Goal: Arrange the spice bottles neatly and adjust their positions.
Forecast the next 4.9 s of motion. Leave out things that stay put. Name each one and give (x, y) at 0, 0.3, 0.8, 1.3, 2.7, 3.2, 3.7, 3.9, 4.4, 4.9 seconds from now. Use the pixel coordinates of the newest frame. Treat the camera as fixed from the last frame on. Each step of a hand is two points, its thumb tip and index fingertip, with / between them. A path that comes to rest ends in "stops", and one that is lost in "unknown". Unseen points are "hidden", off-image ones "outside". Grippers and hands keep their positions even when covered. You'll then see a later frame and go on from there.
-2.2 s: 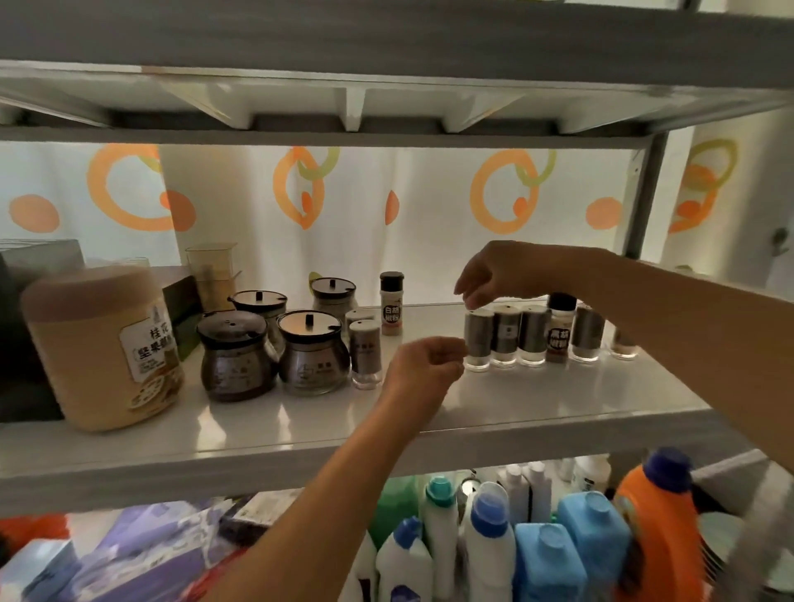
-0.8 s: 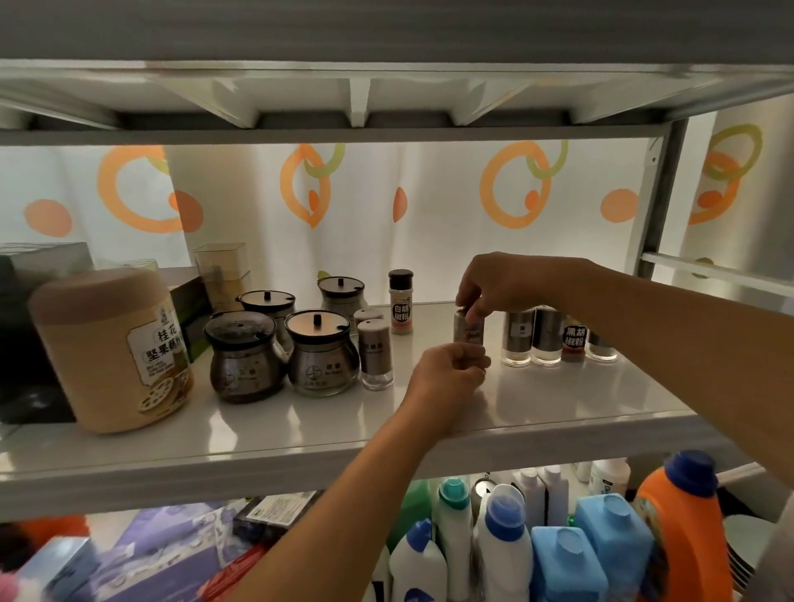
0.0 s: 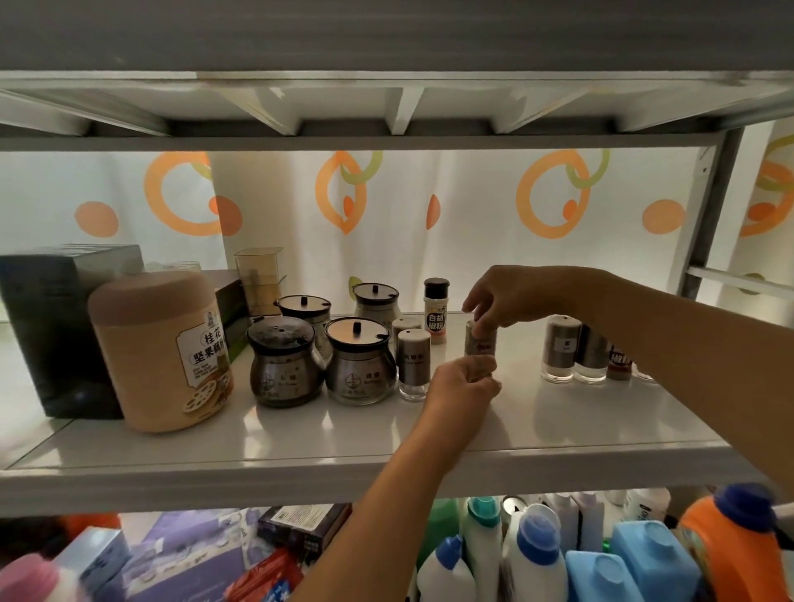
steel-sleeved glass spice shaker: (480, 343) (471, 343) (442, 343) (440, 340) (438, 331) stops
steel-sleeved glass spice shaker: (560, 349) (560, 349) (560, 349) (560, 349) (567, 348) (541, 364) (464, 362) (460, 359) (449, 359) (447, 363)
left hand: (498, 380)/(498, 360) (497, 380)/(492, 359) (479, 378)/(462, 348) (468, 379)/(463, 354) (545, 377)/(532, 346) (531, 388)/(534, 352) (459, 396)/(448, 359) (457, 395)/(454, 362) (451, 391)/(448, 364) (374, 275)/(396, 245)
right hand: (472, 331)/(463, 310) (471, 333)/(461, 323) (440, 333)/(439, 325) (436, 334)/(435, 326) (565, 346)/(543, 312) (535, 367)/(530, 343) (462, 381)/(465, 365) (464, 382)/(465, 369) (460, 383)/(462, 380) (428, 273)/(432, 277)

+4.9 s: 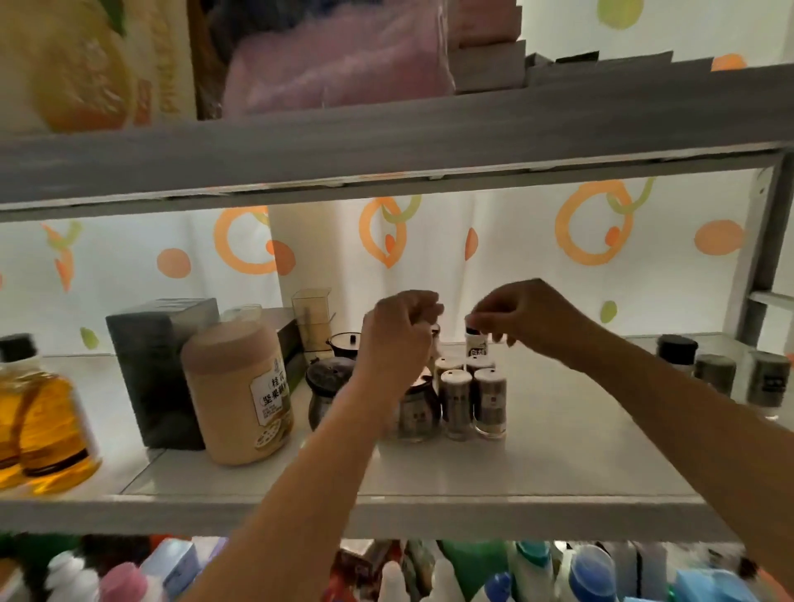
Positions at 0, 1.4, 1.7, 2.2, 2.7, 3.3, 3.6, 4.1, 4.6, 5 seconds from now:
steel-sleeved glass spice shaker: (640, 398) (640, 398) (640, 398) (640, 398) (640, 398) (634, 389) (620, 389) (594, 390) (536, 399) (533, 400)
left hand: (418, 325)/(438, 297) (381, 333)/(396, 337) (381, 336)/(394, 340) (511, 323)/(541, 297) (610, 440)/(609, 380) (622, 439)/(615, 388) (613, 432)/(611, 387) (596, 430)/(595, 386) (537, 453)/(547, 410) (532, 452)/(546, 412)
right hand: (469, 322)/(472, 325) (392, 357)/(393, 349) (387, 362)/(389, 351) (516, 308)/(511, 284) (701, 420)/(696, 396) (678, 427)/(666, 407) (653, 420)/(649, 391) (588, 412)/(595, 380) (530, 423)/(540, 392) (531, 422)/(539, 397)

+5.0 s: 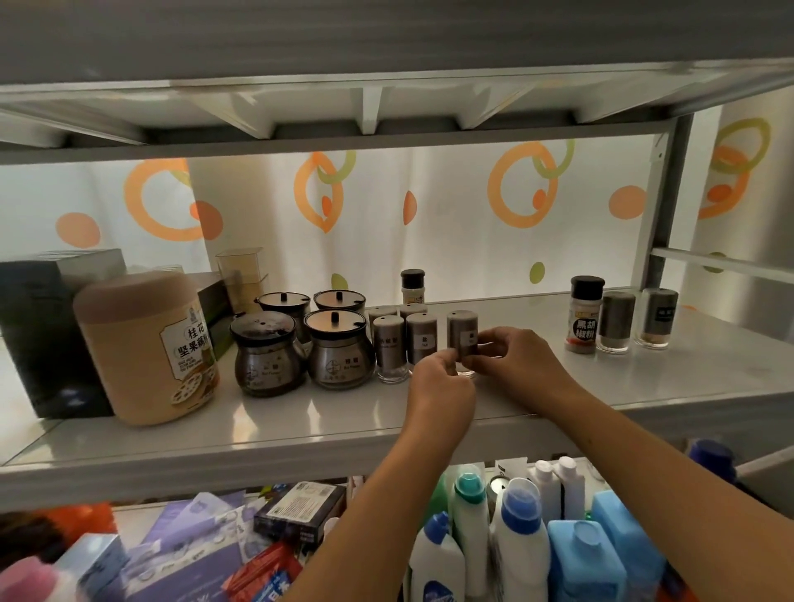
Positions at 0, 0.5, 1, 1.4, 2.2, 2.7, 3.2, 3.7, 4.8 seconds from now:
steel-sleeved glass spice shaker: (615, 320) (615, 320) (615, 320) (615, 320) (618, 315) (618, 316) (590, 335) (532, 342) (496, 323)
left hand: (460, 382)/(473, 347) (455, 381)/(454, 344) (455, 386)/(448, 349) (566, 382)/(561, 341) (616, 350)/(616, 329) (618, 349)/(631, 328) (580, 367)/(599, 345) (509, 384)/(506, 349) (495, 380)/(507, 346)
right hand: (461, 359)/(469, 338) (462, 359)/(460, 342) (461, 360)/(464, 342) (605, 332)/(598, 327) (630, 333)/(631, 315) (635, 335)/(628, 315) (627, 352)/(605, 336) (568, 333)/(557, 318) (487, 305)/(494, 305)

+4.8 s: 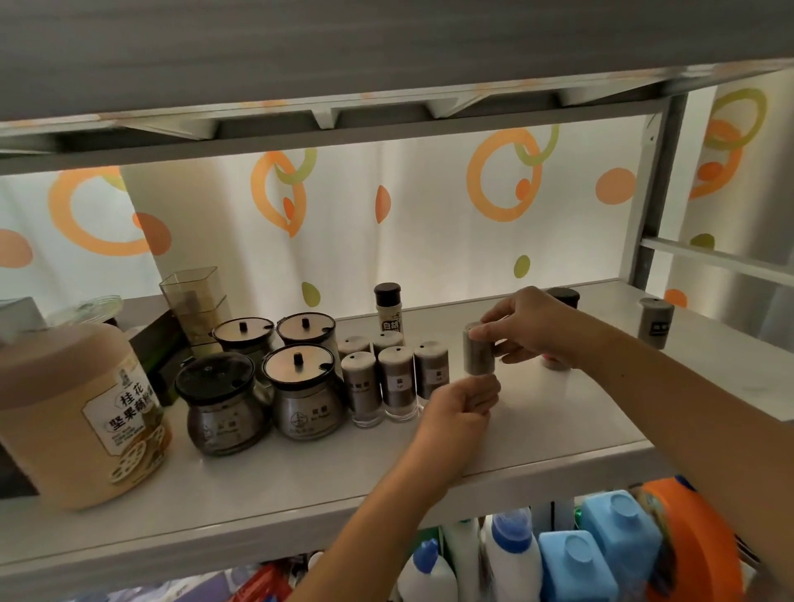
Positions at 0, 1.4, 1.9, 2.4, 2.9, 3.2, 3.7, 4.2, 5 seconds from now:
steel-sleeved glass spice shaker: (479, 351) (419, 336) stops
white pepper bottle with black cap: (388, 309) (388, 309) (388, 309) (388, 309) (388, 314) (388, 315) (454, 321) (473, 351) (466, 368)
left hand: (480, 420)/(492, 377) (423, 438)/(454, 388) (420, 440)/(451, 384) (419, 411)/(451, 363) (373, 264)/(391, 264) (368, 283)/(388, 286) (418, 290)/(450, 285) (437, 308)/(471, 296) (423, 324)/(464, 321)
right hand: (469, 332)/(476, 328) (471, 331)/(446, 351) (459, 333)/(440, 342) (468, 307)/(451, 320) (381, 293)/(404, 296) (374, 301)/(394, 298) (438, 296)/(447, 296) (459, 321)/(462, 315) (455, 376)/(459, 342)

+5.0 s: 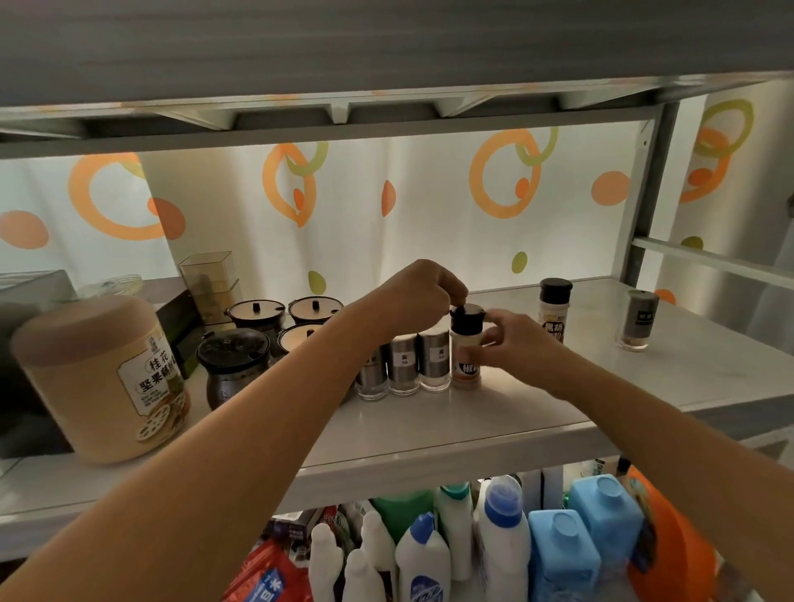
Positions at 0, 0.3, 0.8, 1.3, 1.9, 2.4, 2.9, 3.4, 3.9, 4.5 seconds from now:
steel spice shaker with dark label: (639, 319) (639, 319) (639, 319) (639, 319) (639, 319) (639, 319) (639, 319) (639, 319) (639, 319) (620, 324)
black pepper bottle with black cap: (553, 312) (553, 312) (553, 312) (560, 319) (532, 343) (503, 346) stops
left hand: (428, 304)/(466, 303) (433, 305)/(470, 303) (559, 376)/(549, 330) (568, 363)/(568, 330) (538, 393)/(541, 349) (483, 412)/(507, 376) (483, 411)/(503, 366) (491, 407)/(505, 375) (578, 387)/(581, 343) (574, 390)/(568, 342)
right hand: (457, 353)/(460, 324) (458, 368)/(463, 341) (594, 332)/(592, 312) (569, 348)/(558, 324) (520, 363)/(530, 339) (495, 373)/(505, 346) (490, 376)/(502, 345) (506, 376)/(521, 341) (632, 327)/(678, 294) (600, 330)/(623, 313)

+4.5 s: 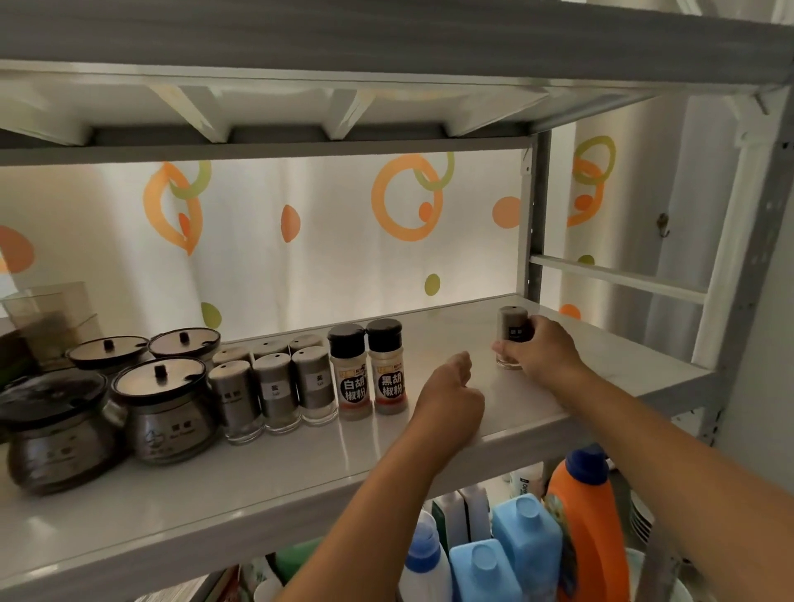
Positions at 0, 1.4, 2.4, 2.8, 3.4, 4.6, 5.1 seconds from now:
steel spice shaker with dark label: (512, 335) (436, 367) (428, 365) (426, 364) (422, 366) (426, 364) (403, 372)
left hand: (467, 406)/(463, 356) (426, 424)/(449, 386) (417, 427)/(428, 384) (418, 427)/(431, 379) (416, 429)/(434, 397) (371, 460)/(391, 401) (1, 496)/(31, 484)
right hand: (493, 342)/(515, 324) (429, 385)/(438, 346) (421, 392)/(432, 354) (424, 388)/(434, 353) (424, 391)/(432, 356) (430, 377)/(437, 356) (275, 415)/(272, 430)

